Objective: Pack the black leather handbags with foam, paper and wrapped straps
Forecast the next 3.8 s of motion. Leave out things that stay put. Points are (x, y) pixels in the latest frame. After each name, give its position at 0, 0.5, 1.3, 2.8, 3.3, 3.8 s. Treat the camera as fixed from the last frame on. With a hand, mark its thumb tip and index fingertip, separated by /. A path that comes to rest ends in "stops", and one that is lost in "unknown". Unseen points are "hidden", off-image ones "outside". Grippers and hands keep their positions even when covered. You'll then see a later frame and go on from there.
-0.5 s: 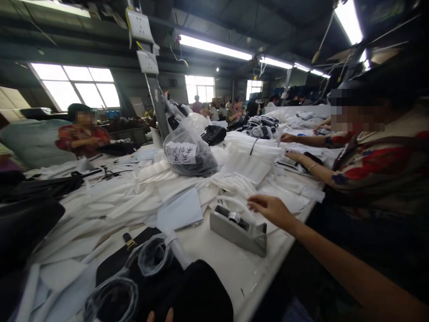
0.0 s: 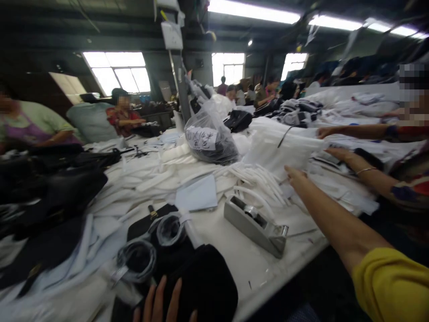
black leather handbag with wrapped straps: hidden (167, 298) (165, 301) (159, 297) (153, 300) (146, 315)
white foam sheet: hidden (279, 160) (214, 210) (189, 220) (176, 230) (167, 244)

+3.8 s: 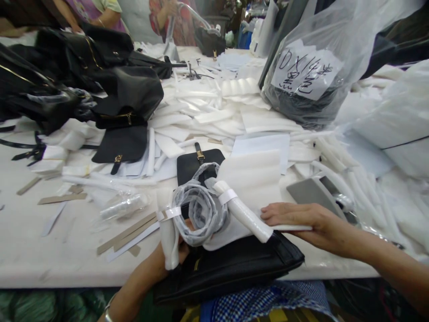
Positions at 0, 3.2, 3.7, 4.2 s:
black leather handbag with wrapped straps: (221, 243) (228, 244) (230, 238) (234, 246)
white foam sheet: (247, 197) (228, 240) (227, 233) (231, 242)
right hand: (286, 231)/(267, 226) (287, 248)/(271, 246) (285, 242)/(267, 239) (276, 245)/(273, 244)

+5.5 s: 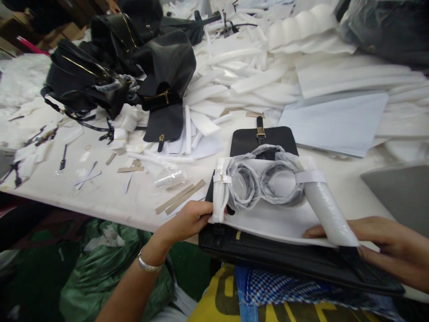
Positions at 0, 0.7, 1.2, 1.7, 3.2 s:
black leather handbag with wrapped straps: (278, 234) (270, 240) (269, 242) (265, 231) (268, 239)
white foam sheet: (271, 213) (268, 228) (268, 229) (265, 218) (275, 213)
left hand: (214, 216)/(228, 218) (208, 242)/(225, 230) unknown
right hand: (343, 247)/(317, 237) (347, 247)/(314, 235) (384, 274)/(339, 249) (339, 284)/(316, 231) (341, 245)/(313, 231)

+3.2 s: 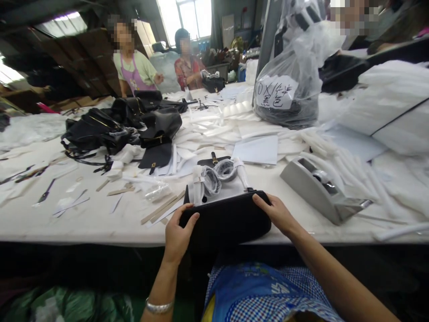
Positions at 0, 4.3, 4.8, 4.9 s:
black leather handbag with wrapped straps: (223, 207) (231, 160) stops
right hand: (253, 195)/(250, 201) outside outside outside

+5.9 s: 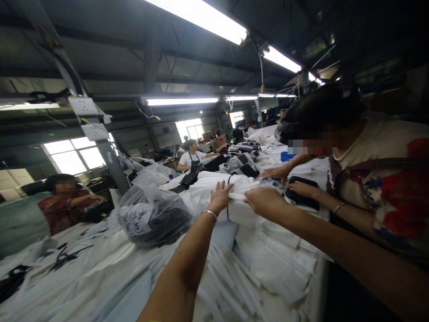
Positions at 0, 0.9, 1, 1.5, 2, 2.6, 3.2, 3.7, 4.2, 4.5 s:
long white foam strip: (245, 189) outside hidden hidden hidden hidden hidden hidden hidden hidden
left hand: (231, 198)/(233, 184) outside unknown
right hand: (245, 199)/(249, 200) outside unknown

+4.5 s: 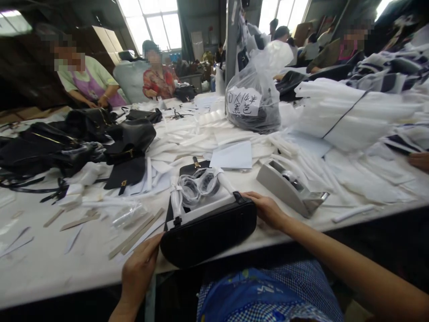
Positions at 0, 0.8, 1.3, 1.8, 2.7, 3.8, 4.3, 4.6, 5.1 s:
black leather handbag with wrapped straps: (206, 222) (210, 220) (207, 212) (217, 203) (216, 216) (210, 223) (206, 217) (208, 216) (212, 220)
white foam sheet: (203, 202) (207, 202) (202, 197) (205, 183) (208, 200) (207, 199) (202, 193) (204, 190) (206, 192)
left hand: (159, 246)/(163, 235) (173, 243)/(167, 216) (181, 223)/(185, 210) (230, 204)/(234, 214) (186, 247)/(167, 219) (184, 238)/(177, 233) (183, 230)/(175, 222) (182, 220)/(178, 220) (184, 220)/(181, 224)
right hand: (248, 204)/(237, 195) (247, 218)/(238, 194) (245, 193)/(231, 195) (249, 196)/(237, 202) (248, 230)/(237, 199) (237, 216)/(235, 207) (234, 210)/(232, 205) (236, 207)/(233, 205) (235, 204)/(235, 206)

